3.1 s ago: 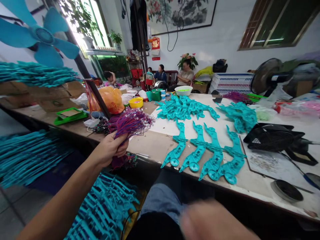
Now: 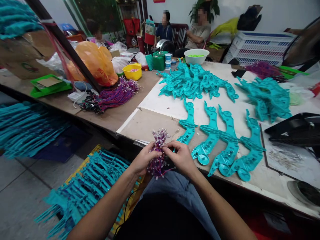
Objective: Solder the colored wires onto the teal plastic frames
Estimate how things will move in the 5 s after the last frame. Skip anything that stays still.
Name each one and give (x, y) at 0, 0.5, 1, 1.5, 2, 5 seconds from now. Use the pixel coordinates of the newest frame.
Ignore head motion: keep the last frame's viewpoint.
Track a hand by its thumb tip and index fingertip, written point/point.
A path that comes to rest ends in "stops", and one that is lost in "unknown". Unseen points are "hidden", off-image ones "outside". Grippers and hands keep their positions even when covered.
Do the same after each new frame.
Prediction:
bundle of red and blue LED wires: (158, 156) (155, 157) (153, 154) (156, 157) (155, 158) (123, 154)
left hand: (163, 153)/(164, 143) (160, 153)/(162, 146) (156, 144)/(158, 144) (166, 154)/(165, 148) (163, 154)/(164, 150) unknown
right hand: (164, 147)/(163, 151) (164, 147)/(163, 150) (165, 158)/(165, 160) (163, 151)/(160, 150) (173, 146)/(172, 147) (139, 126)/(140, 128)

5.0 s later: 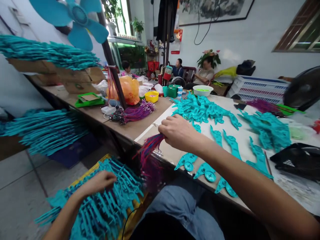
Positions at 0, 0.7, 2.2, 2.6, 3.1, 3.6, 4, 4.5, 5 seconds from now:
bundle of red and blue LED wires: (150, 152) (157, 160) (166, 165) (168, 165) (170, 164) (170, 162) (169, 165) (168, 166) (159, 158)
right hand: (164, 133)/(164, 135) (172, 139)/(167, 134) (177, 153)/(173, 153) (175, 154)/(172, 154) (175, 152)/(172, 154) (182, 156)/(181, 159) (187, 158)/(186, 160) (188, 150)/(188, 151) (173, 141)/(176, 142)

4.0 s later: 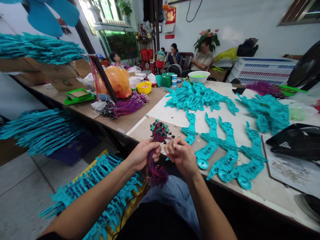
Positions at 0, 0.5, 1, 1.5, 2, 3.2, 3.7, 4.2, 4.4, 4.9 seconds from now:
bundle of red and blue LED wires: (155, 155) (156, 155) (149, 148) (161, 158) (159, 154) (156, 154) (155, 154) (157, 151) (156, 152) (157, 156)
left hand: (160, 142)/(157, 145) (164, 146)/(160, 149) (159, 148)/(159, 146) (150, 159)/(159, 155) (158, 155)/(153, 157) (156, 143)/(156, 148) (158, 147)/(154, 149) (161, 141)/(156, 146) (159, 139)/(156, 148) (161, 142)/(158, 146)
right hand: (173, 146)/(172, 148) (174, 137)/(175, 139) (163, 130)/(167, 130) (163, 143)/(169, 149) (166, 141)/(164, 150) (162, 145)/(160, 145) (162, 147)/(161, 146) (160, 143)/(160, 146) (160, 144)/(161, 145) (161, 151)/(162, 149)

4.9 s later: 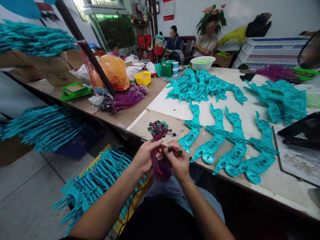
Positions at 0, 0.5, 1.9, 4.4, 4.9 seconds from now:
bundle of red and blue LED wires: (160, 153) (159, 151) (171, 152) hidden hidden
left hand: (164, 138)/(161, 143) (163, 146)/(164, 144) (168, 156)/(171, 155) unknown
right hand: (164, 149)/(165, 147) (175, 154)/(169, 146) (173, 134)/(178, 132) outside unknown

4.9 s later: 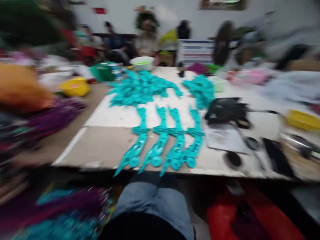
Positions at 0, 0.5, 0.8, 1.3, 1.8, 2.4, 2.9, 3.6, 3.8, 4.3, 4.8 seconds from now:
bundle of red and blue LED wires: hidden outside outside (53, 150) (70, 130) (84, 130) (77, 133) (77, 133) (77, 133) (77, 133) (78, 126)
teal plastic frame: (141, 132) (141, 132) (141, 132) (141, 132) (141, 132) (141, 132) (141, 132) (144, 130) (141, 131) (140, 122) (131, 113)
teal plastic frame: (162, 132) (162, 132) (162, 132) (162, 132) (162, 132) (162, 132) (162, 132) (160, 134) (160, 136) (156, 128) (147, 114)
teal plastic frame: (178, 133) (178, 133) (178, 133) (178, 133) (178, 133) (178, 133) (178, 133) (178, 138) (179, 138) (173, 130) (165, 121)
teal plastic frame: (197, 134) (197, 134) (197, 134) (197, 134) (197, 134) (197, 134) (197, 134) (197, 134) (197, 134) (190, 130) (172, 107)

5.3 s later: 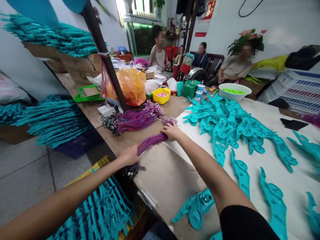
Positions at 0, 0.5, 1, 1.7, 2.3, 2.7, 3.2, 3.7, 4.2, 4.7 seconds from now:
bundle of red and blue LED wires: (147, 144) (154, 136) (161, 156) (158, 157) stops
single red and blue LED wire: hidden hidden hidden (147, 144) (148, 138) (149, 140) (159, 128) (165, 126) (166, 126) (167, 135)
left hand: (138, 156)/(138, 150) (134, 150)/(140, 137) (140, 159)/(142, 149) (137, 140)/(137, 143) (142, 140)/(141, 141) (140, 150)/(141, 151) (156, 128)/(156, 131) (149, 128)/(148, 132) (152, 134)/(153, 139) (152, 134)/(151, 138)
right hand: (167, 136)/(161, 131) (180, 133)/(176, 128) (192, 145)/(187, 142) (159, 140)/(156, 141) (152, 131)/(155, 136) (153, 121)/(153, 124) (161, 128)/(161, 129) (179, 123)/(180, 127) (181, 122)/(181, 125) (185, 124)/(185, 128)

